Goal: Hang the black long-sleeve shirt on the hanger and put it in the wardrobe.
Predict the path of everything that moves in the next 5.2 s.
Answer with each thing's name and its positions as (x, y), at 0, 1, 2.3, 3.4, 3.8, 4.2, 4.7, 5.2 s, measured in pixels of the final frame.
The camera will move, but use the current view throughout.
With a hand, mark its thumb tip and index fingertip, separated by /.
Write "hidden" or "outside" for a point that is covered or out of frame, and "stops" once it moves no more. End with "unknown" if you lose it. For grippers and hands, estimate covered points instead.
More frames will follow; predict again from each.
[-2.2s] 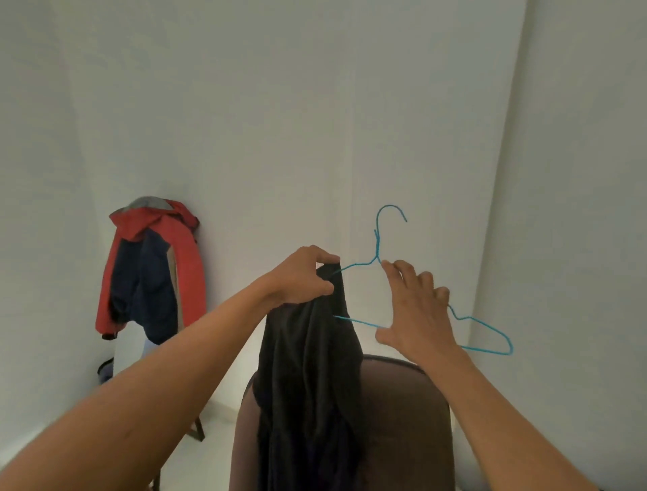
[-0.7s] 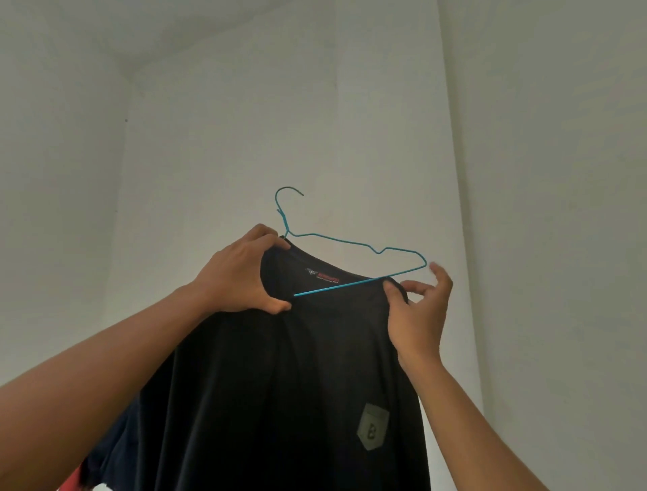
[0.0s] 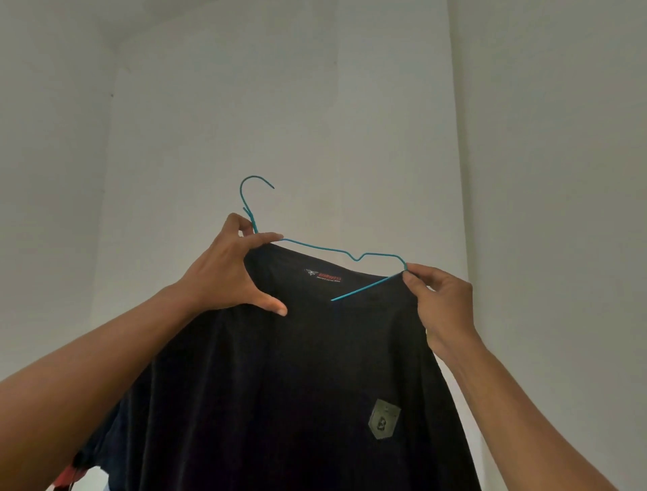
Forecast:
black long-sleeve shirt: (293, 390) (313, 415) (365, 425) (341, 425) (314, 423) (318, 430) (344, 459) outside
teal wire hanger: (256, 234) (306, 249) (397, 257) (335, 254) (306, 250) (324, 249) (341, 264) (291, 220)
left hand: (286, 312)/(281, 234) (330, 310)/(316, 249) (243, 302)/(255, 295) (277, 276)/(293, 270) (248, 279)/(262, 270) (264, 276)/(278, 269) (279, 321)/(279, 288) (217, 380)/(211, 258)
right hand: (405, 273)/(405, 263) (342, 271)/(336, 258) (428, 271)/(419, 269) (405, 307)/(410, 291) (434, 301)/(419, 291) (389, 297)/(380, 274) (410, 290)/(405, 295) (343, 416)/(380, 244)

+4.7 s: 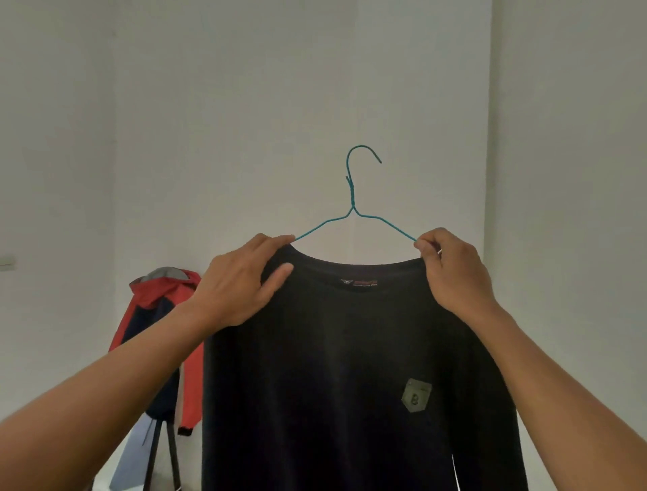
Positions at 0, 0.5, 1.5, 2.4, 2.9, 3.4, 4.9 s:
black long-sleeve shirt: (349, 390) (307, 453) hidden hidden hidden hidden hidden
teal wire hanger: (353, 211) (302, 147) hidden hidden hidden hidden hidden
left hand: (290, 264)/(290, 233) (228, 307)/(219, 191) unknown
right hand: (424, 239)/(417, 244) (350, 343)/(396, 176) unknown

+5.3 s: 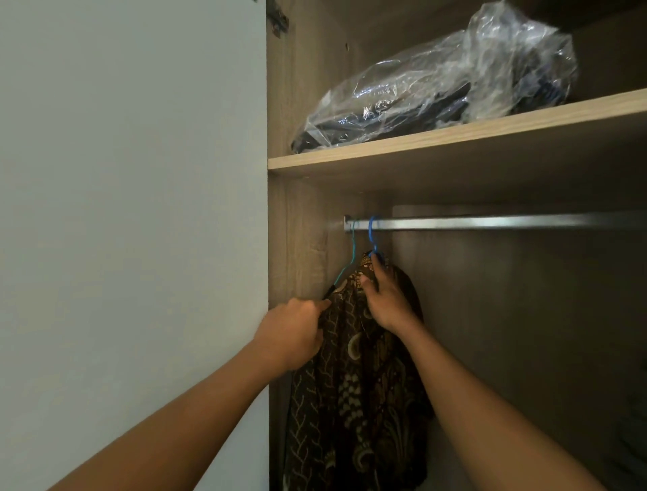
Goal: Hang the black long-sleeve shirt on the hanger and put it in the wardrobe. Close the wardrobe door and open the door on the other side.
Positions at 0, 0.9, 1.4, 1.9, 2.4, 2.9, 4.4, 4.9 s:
brown batik shirt: (356, 385) (413, 432) (413, 432) (413, 432) hidden hidden hidden hidden
blue plastic hanger: (375, 250) (435, 250) (435, 250) hidden hidden hidden hidden hidden
white wardrobe door: (131, 253) (131, 253) (82, 300) (259, 426) (411, 390) (437, 406) outside outside
right hand: (362, 274)/(372, 253) outside/(41, 353) outside/(13, 326) unknown

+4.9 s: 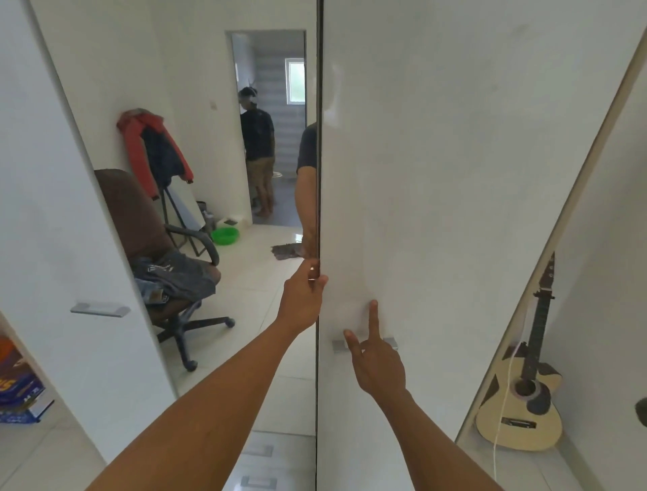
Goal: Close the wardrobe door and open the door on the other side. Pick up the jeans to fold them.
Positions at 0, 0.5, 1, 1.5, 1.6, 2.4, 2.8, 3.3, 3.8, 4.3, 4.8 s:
white wardrobe door: (445, 238) (474, 289) (600, 362) outside outside outside outside hidden hidden hidden hidden
left hand: (325, 275)/(325, 262) (374, 364)/(359, 334) outside/(603, 481) outside outside outside outside outside unknown
right hand: (348, 329)/(376, 300) (364, 410)/(415, 360) outside outside outside outside outside outside outside outside outside

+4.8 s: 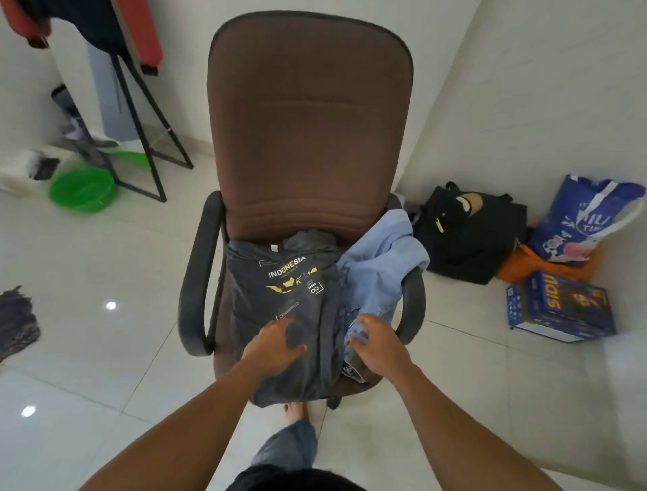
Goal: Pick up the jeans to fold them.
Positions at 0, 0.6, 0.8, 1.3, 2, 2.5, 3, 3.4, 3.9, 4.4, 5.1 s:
light blue jeans: (376, 271) (376, 271) (377, 273) (370, 276) (369, 281) (386, 281) (388, 290) (387, 285) (384, 288) (394, 279) (406, 259)
left hand: (308, 346)/(292, 319) (356, 323)/(342, 316) (374, 305)/(356, 303) (403, 268)/(382, 272) (397, 254)/(378, 263) (439, 252)/(423, 252) (455, 260)/(445, 270) (411, 292)/(407, 312) (406, 311)/(382, 329) (429, 306)/(431, 309) (435, 288)/(436, 281)
right hand: (351, 335)/(357, 316) (366, 282)/(365, 268) (369, 262)/(361, 252) (388, 245)/(376, 238) (387, 237)/(368, 233) (425, 229)/(400, 229) (436, 233)/(417, 238) (378, 241)/(375, 243) (369, 255)/(340, 252) (409, 229)/(391, 234) (417, 181)/(399, 175)

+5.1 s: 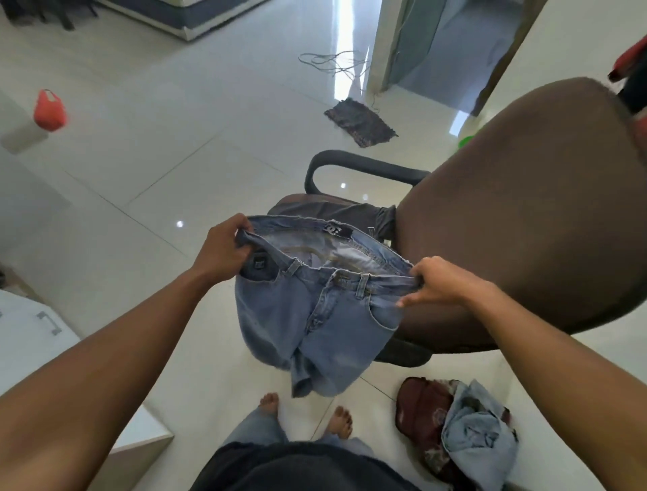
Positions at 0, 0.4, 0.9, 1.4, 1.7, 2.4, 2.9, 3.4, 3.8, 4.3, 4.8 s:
light blue jeans: (318, 309) (314, 291) (310, 289) (287, 303) (279, 293) hidden hidden hidden hidden hidden hidden
left hand: (248, 245)/(250, 237) (279, 223)/(269, 213) (322, 209)/(325, 196) (375, 142)/(338, 122) outside unknown
right hand: (395, 306)/(413, 295) (406, 286)/(418, 284) (443, 339)/(447, 334) outside unknown

